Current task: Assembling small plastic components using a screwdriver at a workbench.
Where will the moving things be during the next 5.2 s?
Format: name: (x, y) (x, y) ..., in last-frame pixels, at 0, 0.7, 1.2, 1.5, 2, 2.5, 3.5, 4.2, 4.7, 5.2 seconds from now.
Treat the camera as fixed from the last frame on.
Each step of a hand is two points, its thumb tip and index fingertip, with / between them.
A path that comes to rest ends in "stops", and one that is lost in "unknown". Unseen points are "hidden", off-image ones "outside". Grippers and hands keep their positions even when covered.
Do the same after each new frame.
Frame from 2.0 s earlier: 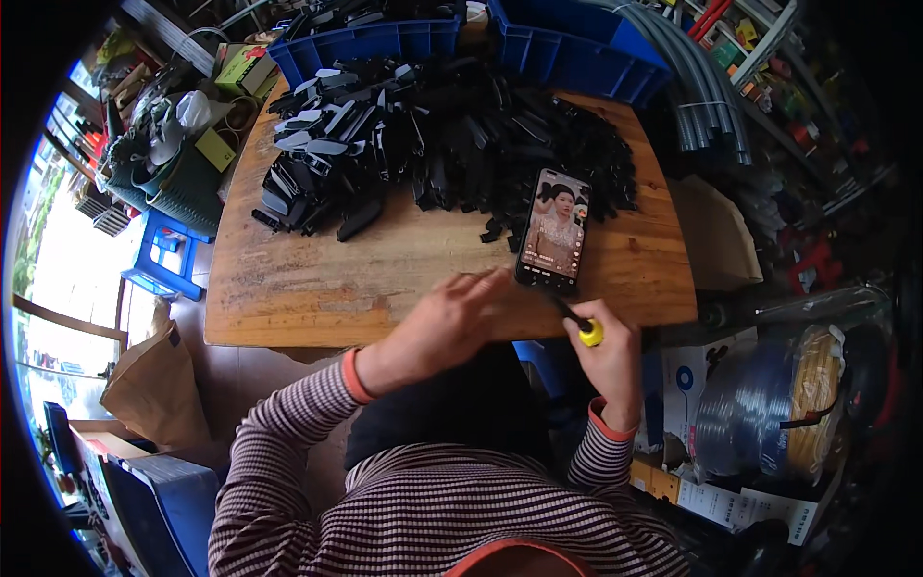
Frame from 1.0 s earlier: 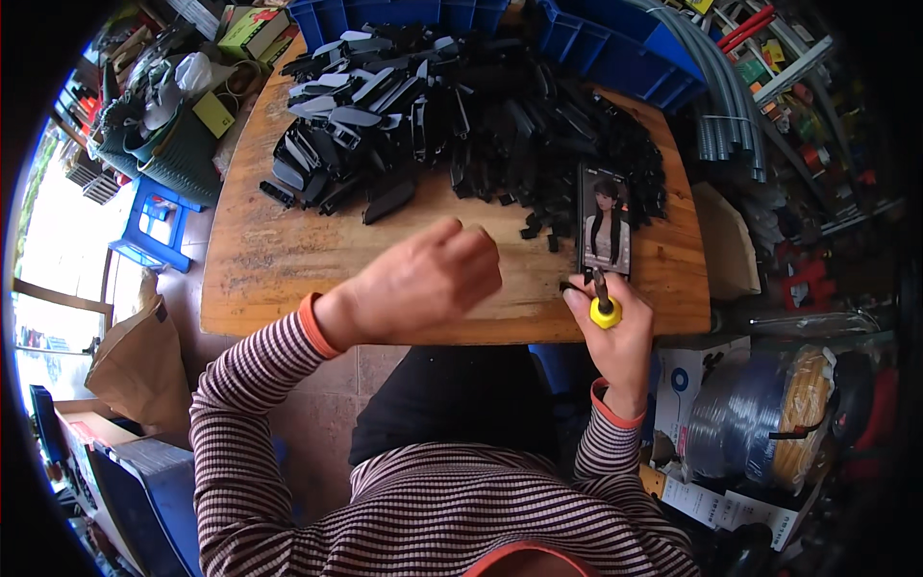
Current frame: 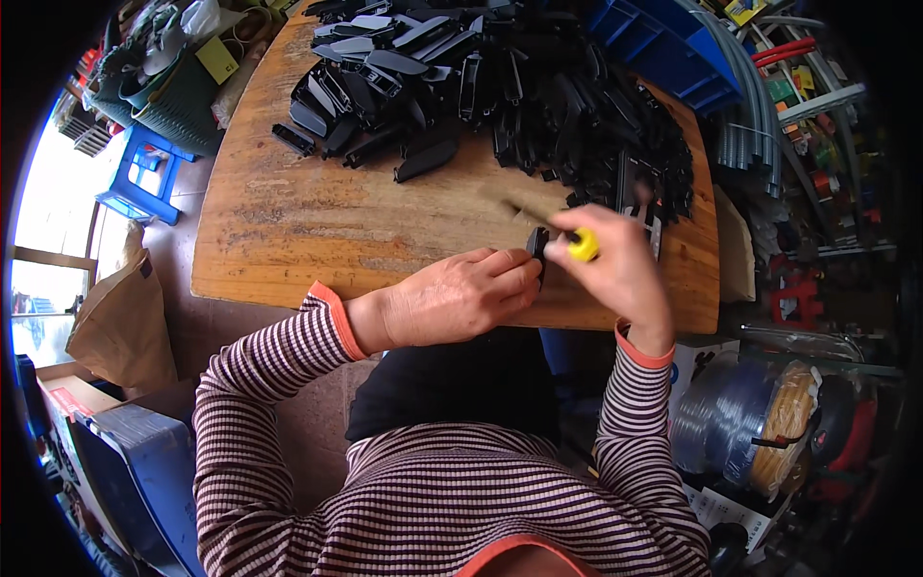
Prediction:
yellow-handled screwdriver: (581, 244) (582, 216) (542, 210) (547, 232) (569, 227) (566, 236) (562, 214) (534, 208) (647, 163) (552, 171)
oblong black plastic housing: (537, 250) (535, 268) (516, 281) (504, 289) (483, 303) (500, 268) hidden (516, 285) (514, 276) hidden
oblong black plastic housing: (427, 159) (427, 159) (443, 172) (458, 224) (503, 227) (514, 225) (512, 232) (516, 221) (520, 218) (441, 178)
oblong black plastic housing: hidden hidden hidden hidden (434, 142) (434, 142) (434, 142) (434, 142) (434, 142) (450, 196)
left hand: (500, 308)/(533, 284) (507, 273)/(535, 257) (401, 185)/(416, 162) (429, 204)/(442, 197) (463, 282)/(507, 255) (483, 269)/(504, 226) (477, 263)/(492, 230) (496, 292)/(525, 247) (500, 275)/(528, 227) (420, 178)/(428, 146)
right hand: (551, 245)/(558, 231) (580, 212)/(583, 204) (539, 220)/(550, 205) (525, 233)/(543, 224) (539, 218)/(553, 207) (534, 223)/(548, 212) (539, 204)/(552, 195) (530, 195)/(537, 188) (583, 127)/(580, 125) (547, 177)/(555, 162)

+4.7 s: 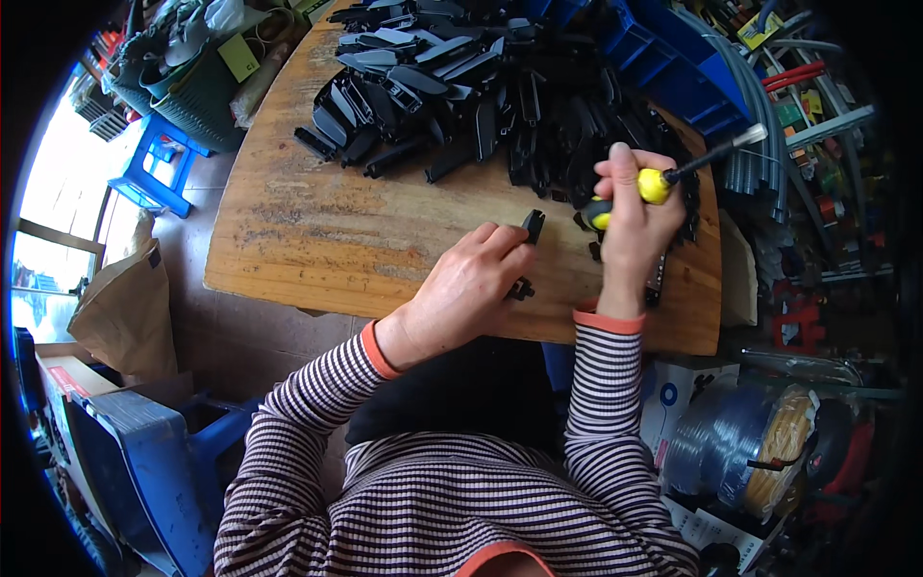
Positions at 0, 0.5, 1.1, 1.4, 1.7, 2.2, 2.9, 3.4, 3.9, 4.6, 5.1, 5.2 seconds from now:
yellow-handled screwdriver: (653, 185) (562, 190) (552, 190) (559, 192) (554, 198) (557, 227) (582, 195) (620, 231) (589, 250) (581, 287) (572, 296) (577, 298)
oblong black plastic housing: (529, 234) (454, 190) (496, 224) (515, 240) (483, 306) (501, 304) (502, 308) hidden hidden hidden hidden hidden
oblong black plastic housing: (450, 159) (462, 211) (477, 273) (501, 267) (503, 260) (518, 256) (518, 255) (517, 284) (482, 185) (488, 266) (453, 228) (453, 226)
oblong black plastic housing: hidden hidden (472, 160) (472, 160) (472, 160) (472, 160) (472, 160) (472, 160) (479, 183) (488, 218) (495, 223) (498, 226)
left hand: (507, 288)/(537, 243) (435, 190)/(444, 160) (463, 245)/(480, 244) (494, 245)/(517, 234) (482, 311)/(516, 269) (496, 311)/(519, 269) (489, 311)/(518, 267) (502, 282)/(542, 257) (468, 164)/(493, 155) (475, 255)/(503, 230) (442, 234)/(474, 211) (446, 233)/(477, 209)
right hand: (593, 148)/(590, 146) (557, 195)/(565, 181) (553, 195)/(552, 181) (555, 195)/(557, 187) (541, 198)/(548, 187) (536, 228)/(540, 211) (541, 207)/(548, 199) (600, 223)/(612, 220) (583, 256)/(590, 246) (567, 283)/(578, 261) (560, 294)/(565, 270) (562, 296)/(570, 274)

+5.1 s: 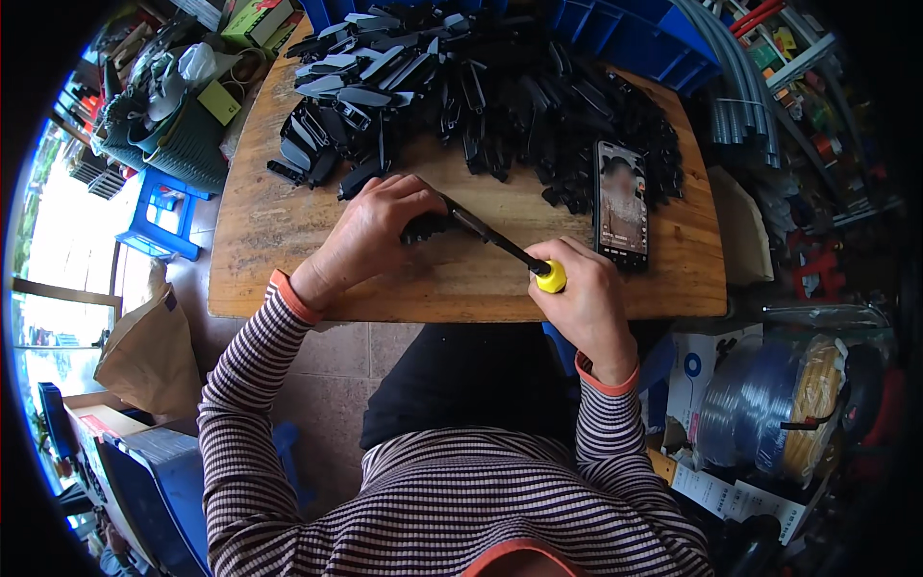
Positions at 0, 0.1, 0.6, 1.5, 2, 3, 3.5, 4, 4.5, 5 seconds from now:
yellow-handled screwdriver: (549, 276) (555, 277) (483, 264) (552, 280) (505, 215) (523, 216) (586, 134) (494, 162) (588, 319) (575, 321)
oblong black plastic housing: (423, 228) (422, 227) (440, 197) hidden hidden hidden hidden hidden hidden hidden
oblong black plastic housing: (461, 216) (465, 219) (467, 218) (499, 268) (475, 217) (500, 222) (497, 222) (476, 226) outside hidden
left hand: (416, 236)/(441, 209) (420, 234)/(442, 206) (439, 210)/(457, 181) (470, 286)/(492, 255) (461, 278)/(485, 234) (507, 287)/(513, 252) (497, 292)/(513, 248) (459, 244)/(468, 209) outside (454, 147)/(460, 139)
right hand: (538, 276)/(538, 251) (540, 277)/(543, 254) (488, 267)/(478, 240) (540, 286)/(538, 263) (507, 227)/(503, 207) (518, 210)/(519, 198) (530, 110)/(534, 120) (494, 171)/(506, 164) (544, 325)/(562, 310) (530, 324)/(538, 307)

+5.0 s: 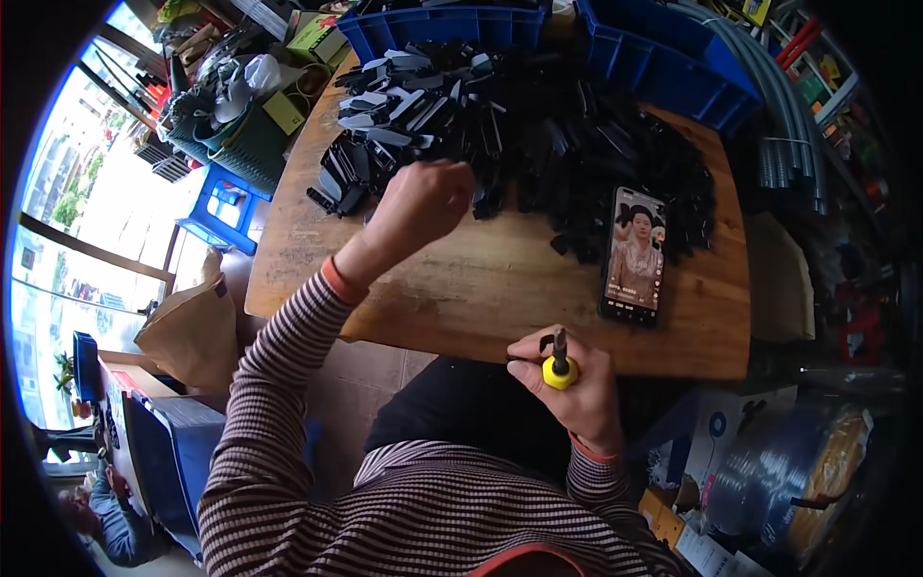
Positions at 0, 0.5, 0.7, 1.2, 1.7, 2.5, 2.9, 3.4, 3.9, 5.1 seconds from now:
yellow-handled screwdriver: (560, 371) (516, 400) (505, 402) (542, 374) (551, 317) (537, 255) (525, 262) (618, 206) (564, 235) (519, 231)
oblong black plastic housing: hidden hidden hidden (482, 218) (502, 242) (498, 265) (499, 266) (503, 262) (472, 203) (488, 316)
oblong black plastic housing: hidden hidden hidden hidden hidden (476, 187) (476, 187) (476, 187) hidden (492, 242)
small black plastic clip: hidden (547, 305) (547, 305) (547, 305) (534, 280) (514, 245) hidden hidden hidden hidden
left hand: (470, 190)/(476, 182) (492, 225)/(511, 199) (492, 208)/(517, 195) (443, 219)/(459, 206) (472, 247)/(492, 223) (478, 317)/(495, 295) (481, 317)/(500, 297) (489, 308)/(504, 284) (462, 213)/(468, 182) (481, 306)/(494, 282)
right hand: (514, 368)/(524, 353) (474, 405)/(485, 386) (472, 409)/(478, 389) (502, 371)/(515, 356) (532, 303)/(547, 293) (519, 250)/(526, 244) (513, 251)/(518, 242) (554, 180)/(561, 186) (559, 242)/(571, 232) (503, 229)/(502, 218)

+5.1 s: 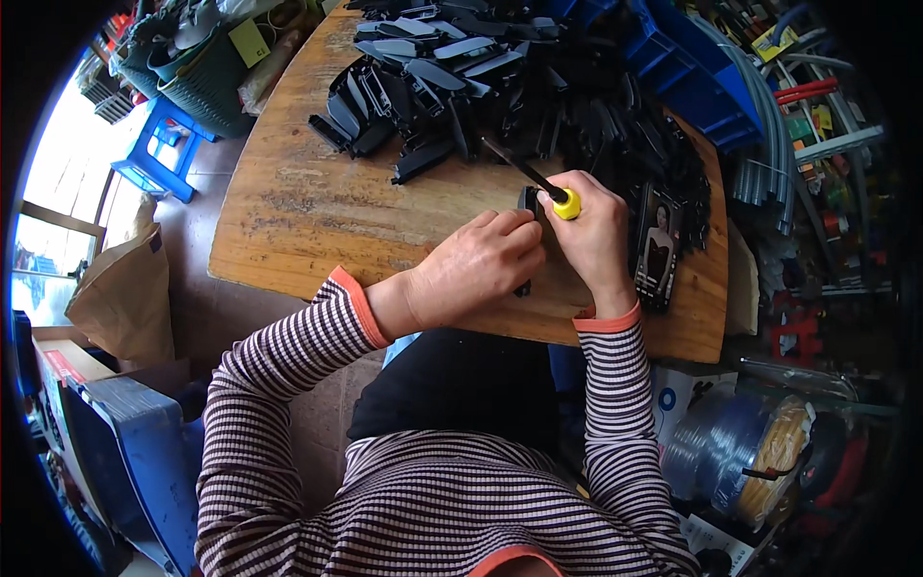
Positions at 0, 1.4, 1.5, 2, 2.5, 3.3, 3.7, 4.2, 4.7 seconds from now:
yellow-handled screwdriver: (565, 203) (576, 206) (575, 207) (604, 245) (592, 228) (674, 183) (570, 173) (548, 176) (562, 190)
oblong black plastic housing: (529, 209) (518, 158) (518, 158) (544, 259) (534, 310) (535, 306) hidden hidden hidden
oblong black plastic housing: hidden hidden hidden hidden (543, 236) (542, 237) (511, 258) (466, 223) (533, 262)
oblong black plastic housing: hidden hidden hidden hidden hidden hidden hidden (471, 180) (519, 194)
left hand: (513, 276)/(533, 252) (485, 161)/(509, 141) (478, 157)/(506, 139) (517, 227)/(547, 221) (513, 295)/(540, 277) (518, 295)/(541, 276) (473, 252)/(503, 235) (429, 222)/(453, 189) (502, 273)/(524, 241)
right hand: (547, 198)/(551, 186) (583, 213)/(585, 206) (579, 212)/(583, 208) (580, 235)/(597, 227) (565, 218)/(576, 208) (614, 144)/(617, 149) (575, 176)/(577, 176) (552, 182)/(561, 178) (554, 198)/(570, 183)

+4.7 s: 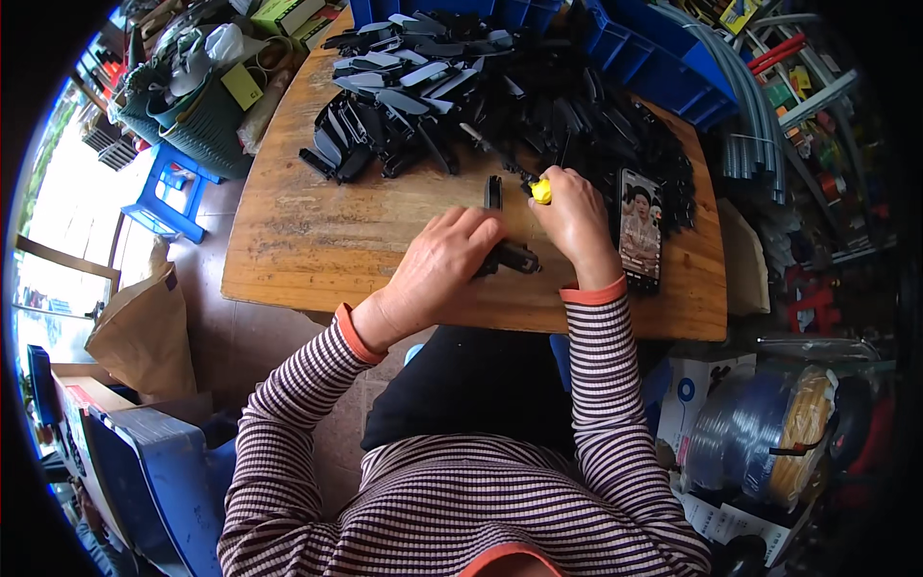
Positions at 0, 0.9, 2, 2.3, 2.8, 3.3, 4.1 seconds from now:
yellow-handled screwdriver: (541, 190) (573, 189) (589, 199) (597, 206) (576, 217) (614, 216) (534, 222)
oblong black plastic housing: (515, 258) (536, 278) (525, 152) (529, 153) (518, 113) (527, 164) (530, 293)
oblong black plastic housing: (493, 196) (521, 224) stops
left hand: (488, 273)/(504, 239) (508, 286)/(524, 250) (535, 181)/(540, 175) (538, 177)/(544, 169) (551, 163)/(557, 147) (531, 194)/(533, 166) (506, 302)/(524, 269)
right hand: (534, 199)/(548, 183) (544, 185)/(554, 176) (560, 196)/(570, 187) (561, 200)/(568, 203) (554, 211)/(558, 208) (582, 203)/(587, 193) (529, 221)/(534, 212)

